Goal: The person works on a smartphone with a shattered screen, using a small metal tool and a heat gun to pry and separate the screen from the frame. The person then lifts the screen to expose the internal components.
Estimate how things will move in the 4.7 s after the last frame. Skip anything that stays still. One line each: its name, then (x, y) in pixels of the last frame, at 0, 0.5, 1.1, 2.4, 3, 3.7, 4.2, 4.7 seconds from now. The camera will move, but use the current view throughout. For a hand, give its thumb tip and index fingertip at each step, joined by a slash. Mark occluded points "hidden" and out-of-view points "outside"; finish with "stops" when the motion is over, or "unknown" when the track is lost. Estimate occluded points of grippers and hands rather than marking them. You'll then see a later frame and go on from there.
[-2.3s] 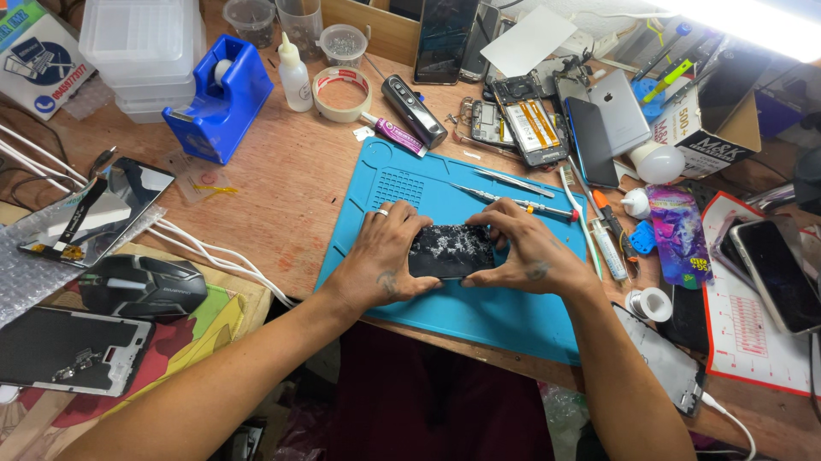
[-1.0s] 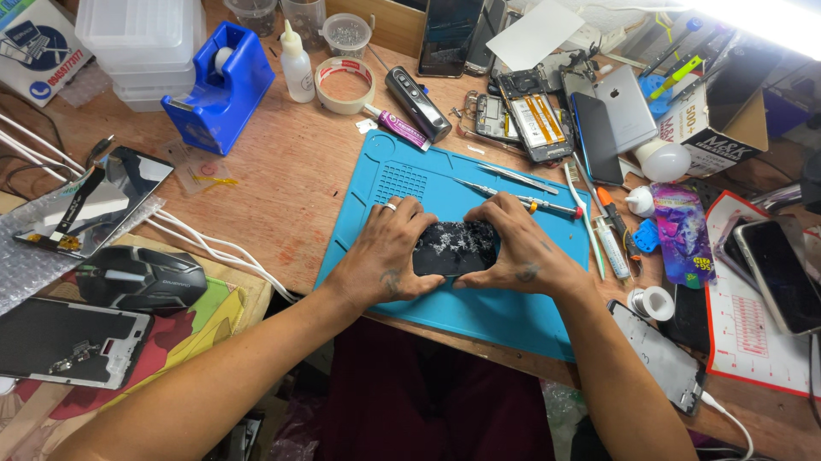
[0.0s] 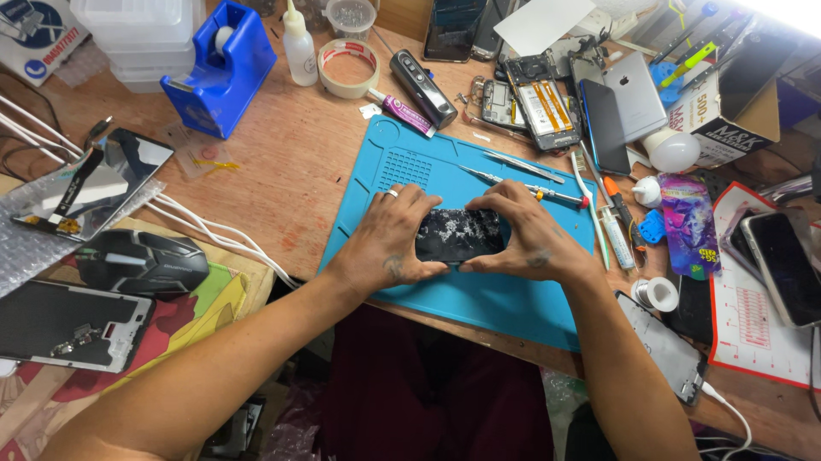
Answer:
smartphone with shattered screen: (460, 236) (465, 227) (465, 225) (466, 228) (467, 231) (485, 215) stops
left hand: (443, 275)/(438, 203) (426, 263)/(421, 199) (428, 268)/(421, 197) (428, 263)/(420, 199) (432, 265)/(433, 198) (426, 226)/(438, 171) (428, 226)/(442, 168) (426, 232)/(445, 178)
right hand: (466, 276)/(468, 212) (486, 267)/(488, 201) (487, 264)/(488, 198) (488, 267)/(490, 202) (483, 273)/(501, 201) (495, 258)/(509, 192) (494, 256)/(501, 187) (491, 255)/(502, 186)

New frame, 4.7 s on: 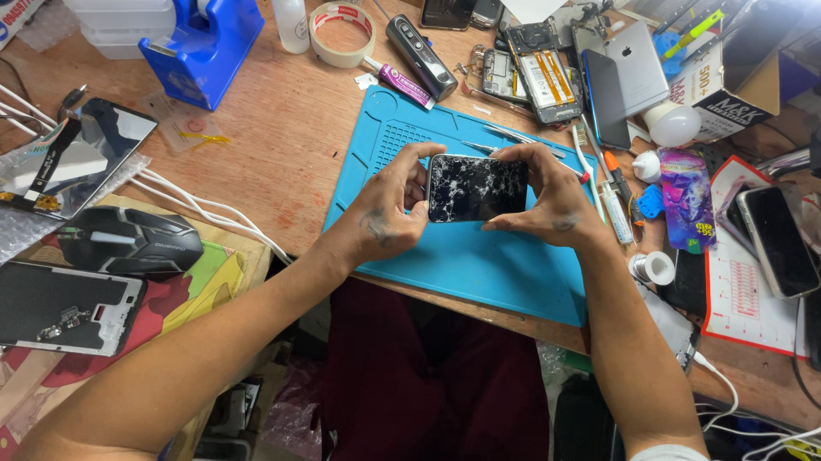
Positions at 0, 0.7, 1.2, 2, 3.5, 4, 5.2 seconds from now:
smartphone with shattered screen: (477, 188) (479, 188) (476, 184) (471, 196) (431, 189) (416, 176) (422, 192)
black and orange pry tool: (620, 184) (620, 184) (620, 184) (620, 184) (620, 184) (620, 184) (624, 140)
left hand: (423, 206)/(443, 149) (429, 206)/(447, 152) (426, 185)/(443, 140) (427, 170)/(436, 171) (378, 141)/(393, 135) (357, 123)/(377, 116) (366, 144)/(384, 131)
right hand: (488, 230)/(500, 158) (487, 228)/(500, 157) (485, 224)/(500, 156) (480, 229)/(495, 161) (550, 156)/(552, 146) (643, 140)/(640, 125) (612, 140)/(632, 135)

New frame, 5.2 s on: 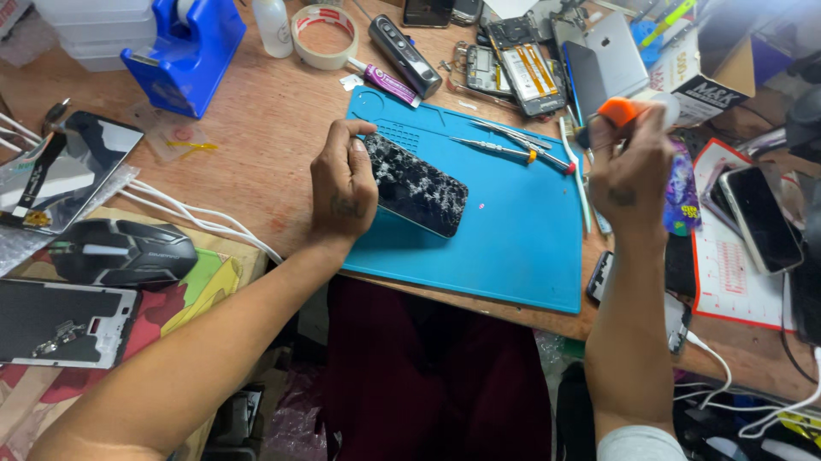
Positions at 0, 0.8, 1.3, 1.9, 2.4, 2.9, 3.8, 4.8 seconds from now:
smartphone with shattered screen: (410, 186) (432, 198) (438, 203) (440, 206) (446, 209) (457, 215) (467, 227) (453, 221)
black and orange pry tool: (605, 124) (520, 193) (529, 199) (525, 211) (531, 210) (537, 151) (569, 172) (598, 213)
left hand: (353, 141)/(370, 127) (386, 166)/(405, 148) (400, 173)/(415, 158) (410, 181)/(423, 164) (427, 187)/(432, 167) (428, 197)/(439, 183) (447, 222)/(457, 222) (483, 231)/(464, 213)
right hand: (594, 125)/(613, 120) (472, 193)/(474, 170) (476, 201)/(476, 176) (463, 205)/(466, 180) (465, 202)/(475, 179) (492, 181)/(488, 156) (510, 222)/(500, 212) (515, 230)/(522, 199)

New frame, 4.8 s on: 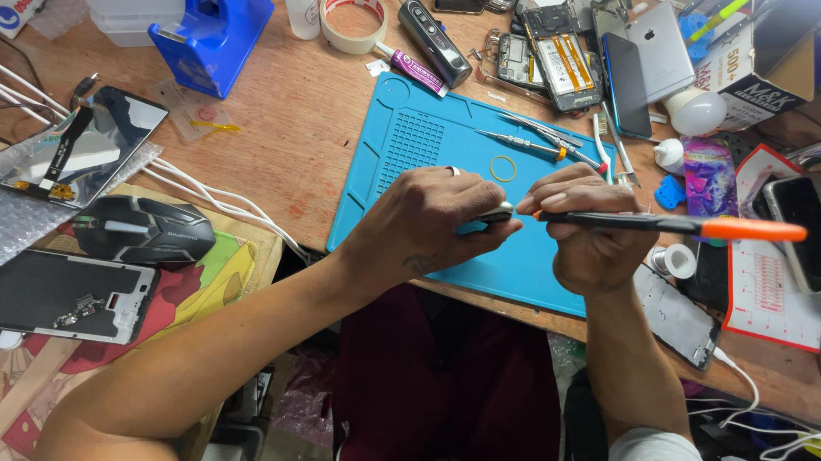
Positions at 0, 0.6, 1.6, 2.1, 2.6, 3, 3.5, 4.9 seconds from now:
smartphone with shattered screen: (485, 220) (486, 227) (438, 190) (455, 192) (473, 177) (460, 166) (454, 169) (437, 193)
black and orange pry tool: (648, 223) (651, 187) (607, 145) (553, 149) (500, 177) (503, 165) (484, 165) (580, 154)
left hand: (517, 232)/(497, 213) (526, 252)/(499, 222) (404, 124)/(398, 101) (445, 229)/(426, 121) (464, 206)/(447, 114) (443, 151)/(425, 91) (440, 137)/(430, 104) (423, 148)/(434, 147)
right hand: (552, 234)/(560, 202) (566, 231)/(549, 204) (553, 141)/(553, 131) (532, 163)/(528, 127) (470, 236)/(493, 162) (456, 208)/(482, 171) (444, 200)/(473, 154) (519, 162)/(522, 147)

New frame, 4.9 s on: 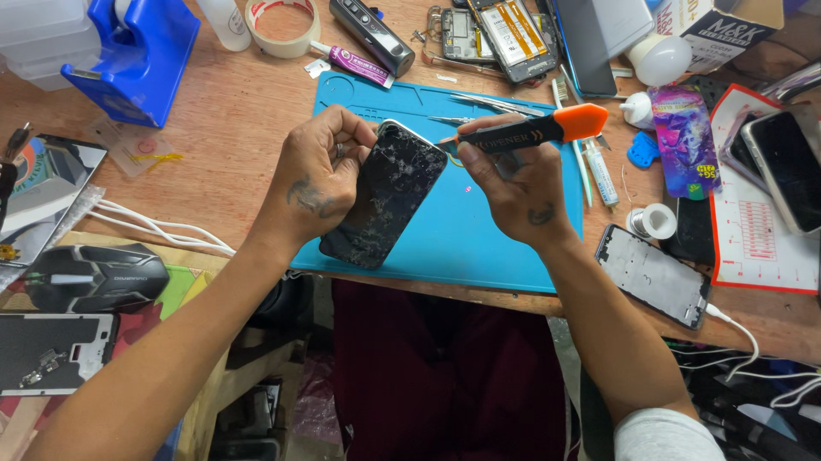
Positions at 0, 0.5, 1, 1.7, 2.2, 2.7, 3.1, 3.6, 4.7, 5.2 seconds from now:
smartphone with shattered screen: (384, 196) (385, 196) (383, 202) (379, 201) (376, 205) (381, 208) (377, 206) (380, 205) (368, 214) (366, 218)
black and orange pry tool: (523, 133) (518, 129) (513, 114) (508, 125) (492, 129) (502, 116) (499, 128) (503, 119) (469, 140) (466, 144)
left hand: (360, 151)/(371, 149) (368, 151)/(378, 148) (369, 152)/(380, 154) (368, 150)/(378, 148) (379, 145)/(375, 157) (379, 150)/(375, 158) (378, 148)/(370, 159) (377, 148)/(373, 157) (408, 228)/(365, 160) (408, 226)/(361, 166)
right hand: (461, 151)/(463, 135) (460, 150)/(463, 135) (476, 137)/(464, 131) (456, 153)/(458, 139) (443, 157)/(447, 143) (460, 149)/(455, 142) (449, 166)/(451, 148) (453, 152)/(449, 147) (430, 173)/(434, 161) (425, 180)/(431, 166)

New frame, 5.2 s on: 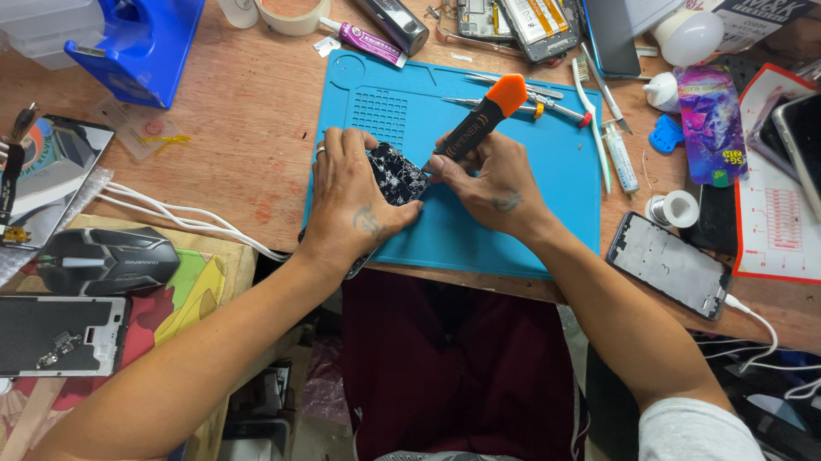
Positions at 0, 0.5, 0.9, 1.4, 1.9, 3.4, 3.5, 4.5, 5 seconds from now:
smartphone with shattered screen: (375, 200) (374, 200) (377, 194) (373, 184) (380, 175) (381, 170) (378, 168) (366, 173) (398, 153)
black and orange pry tool: (477, 124) (478, 125) (480, 134) (499, 135) (522, 121) (516, 101) (534, 90) (633, 101) (633, 101)
left hand: (417, 209)/(370, 146) (419, 210)/(370, 143) (416, 206)/(373, 142) (416, 192)/(364, 132) (426, 185)/(375, 124) (432, 178)/(374, 109) (428, 172)/(367, 105) (393, 127)/(332, 120) (363, 134)/(334, 112)
right hand: (434, 161)/(441, 147) (431, 160)/(437, 145) (434, 168)/(443, 154) (441, 164)/(444, 152) (460, 158)/(465, 140) (485, 124)/(465, 129) (488, 120)/(478, 118) (446, 217)/(430, 151) (445, 173)/(429, 130)

